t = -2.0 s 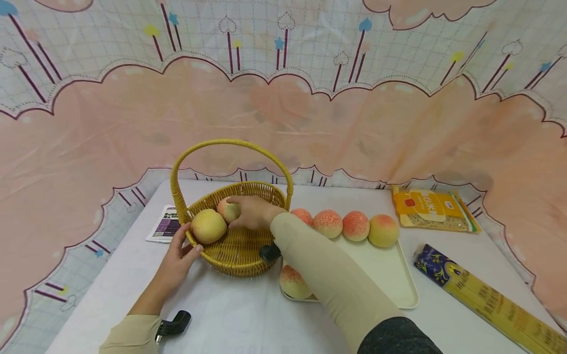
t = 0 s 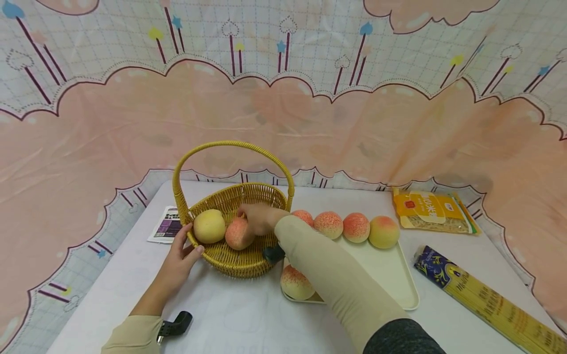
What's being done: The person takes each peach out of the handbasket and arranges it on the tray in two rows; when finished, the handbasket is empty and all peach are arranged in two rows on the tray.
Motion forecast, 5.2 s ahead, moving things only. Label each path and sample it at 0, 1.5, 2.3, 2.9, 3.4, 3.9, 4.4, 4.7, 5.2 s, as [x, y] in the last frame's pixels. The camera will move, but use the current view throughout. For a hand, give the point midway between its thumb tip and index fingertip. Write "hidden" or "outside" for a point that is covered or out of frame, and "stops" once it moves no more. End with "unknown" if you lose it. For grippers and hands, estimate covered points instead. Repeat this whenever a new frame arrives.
pink speckled peach: [238, 234] [273, 231] [316, 234] [354, 243] [374, 263] [373, 277] [373, 285] stops
right hand: [232, 229] [269, 227] [310, 231] [347, 240] [367, 259] [365, 273] [367, 280] stops

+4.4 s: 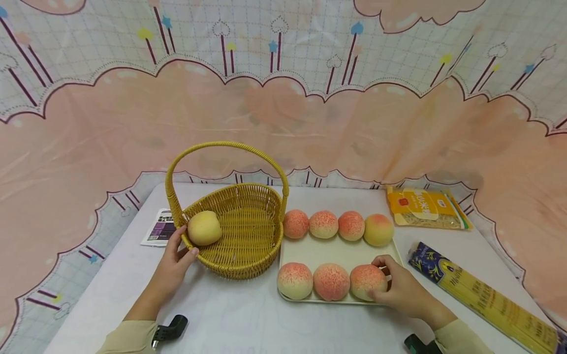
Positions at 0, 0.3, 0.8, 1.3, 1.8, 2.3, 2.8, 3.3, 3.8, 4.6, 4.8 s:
right hand: [363, 278] [362, 279] [361, 277] [361, 279] [361, 275] [363, 260] [340, 244] [301, 223] [253, 217] [215, 217] [210, 220]

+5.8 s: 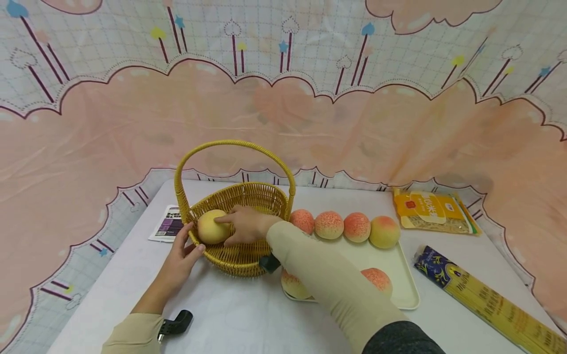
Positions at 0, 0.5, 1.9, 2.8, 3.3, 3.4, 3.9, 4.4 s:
yellow peach with red blush: [214, 227] [219, 227] [228, 237] [252, 236] [309, 239] [323, 240] [384, 247] [412, 265]
right hand: [213, 232] [217, 227] [224, 232] [248, 231] [304, 235] [319, 236] [382, 243] [409, 258]

